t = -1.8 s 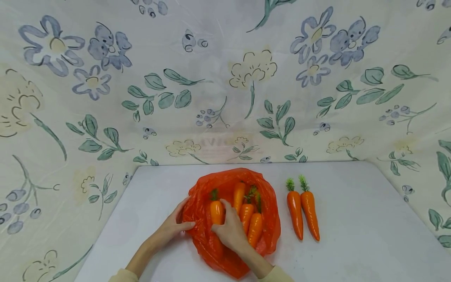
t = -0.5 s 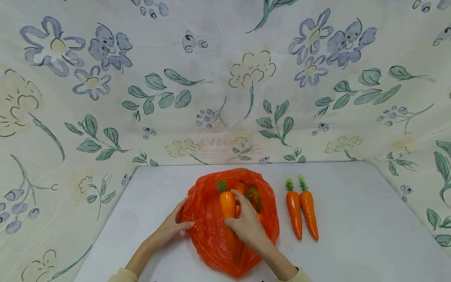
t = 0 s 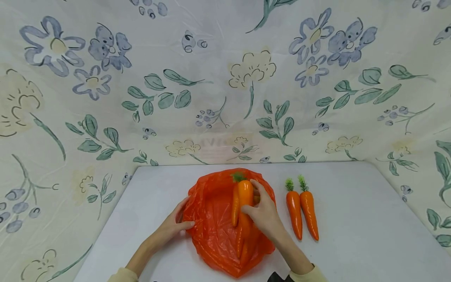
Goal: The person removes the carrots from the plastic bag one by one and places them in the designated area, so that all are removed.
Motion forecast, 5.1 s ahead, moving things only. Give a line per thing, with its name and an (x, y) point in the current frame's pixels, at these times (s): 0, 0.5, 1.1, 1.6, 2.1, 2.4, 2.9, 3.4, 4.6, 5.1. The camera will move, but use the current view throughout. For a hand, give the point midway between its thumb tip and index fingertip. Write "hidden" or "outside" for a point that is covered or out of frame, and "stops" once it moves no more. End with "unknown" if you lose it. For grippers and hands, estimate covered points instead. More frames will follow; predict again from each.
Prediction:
orange carrot with green top: (246, 202) (263, 197) (278, 198) (289, 197) (297, 196) (304, 195) (313, 198) (321, 203) (322, 212) (321, 213)
right hand: (235, 192) (251, 187) (266, 187) (278, 185) (286, 185) (292, 186) (301, 188) (309, 192) (311, 199) (309, 202)

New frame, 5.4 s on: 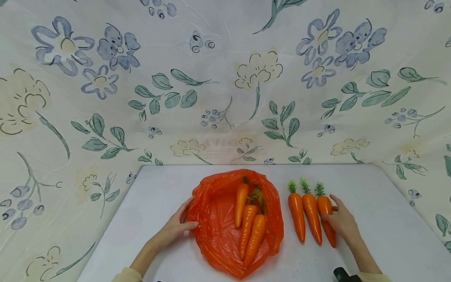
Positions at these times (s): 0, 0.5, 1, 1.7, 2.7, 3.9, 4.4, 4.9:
right hand: (314, 203) (314, 204) (315, 203) (320, 198) (300, 191) (257, 198) (240, 213) (244, 216)

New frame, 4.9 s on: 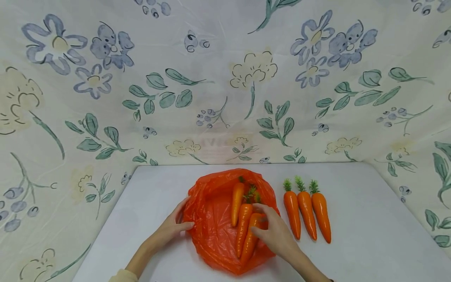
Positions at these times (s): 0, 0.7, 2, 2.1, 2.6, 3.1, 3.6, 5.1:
right hand: (240, 215) (243, 218) (237, 223) (236, 223) (230, 226) (230, 225) (233, 223) (235, 214)

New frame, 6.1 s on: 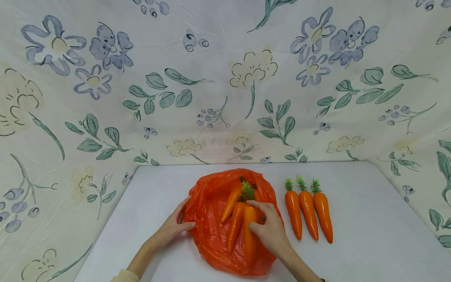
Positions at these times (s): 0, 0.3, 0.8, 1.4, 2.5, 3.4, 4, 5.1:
orange carrot with green top: (251, 228) (256, 223) (264, 220) (271, 215) (289, 215) (313, 208) (329, 208) (339, 210)
right hand: (237, 211) (242, 205) (251, 202) (259, 197) (276, 197) (301, 192) (316, 193) (321, 196)

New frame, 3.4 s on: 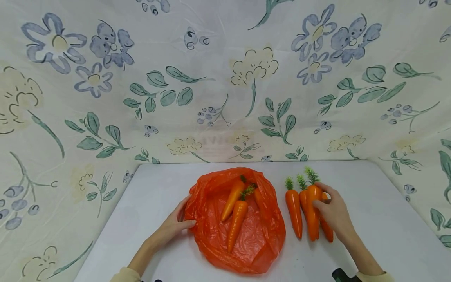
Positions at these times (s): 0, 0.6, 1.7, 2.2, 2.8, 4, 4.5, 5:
orange carrot with green top: (314, 207) (330, 207) (340, 209) stops
right hand: (302, 191) (316, 192) (322, 195) (319, 197) (321, 198) (327, 196) (323, 194) (307, 193)

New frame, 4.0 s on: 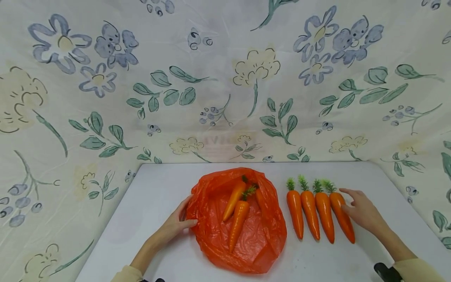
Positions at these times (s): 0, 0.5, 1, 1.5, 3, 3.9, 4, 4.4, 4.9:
right hand: (328, 197) (324, 195) (308, 194) (290, 195) (257, 204) (245, 200) (243, 200) (235, 206) (233, 209)

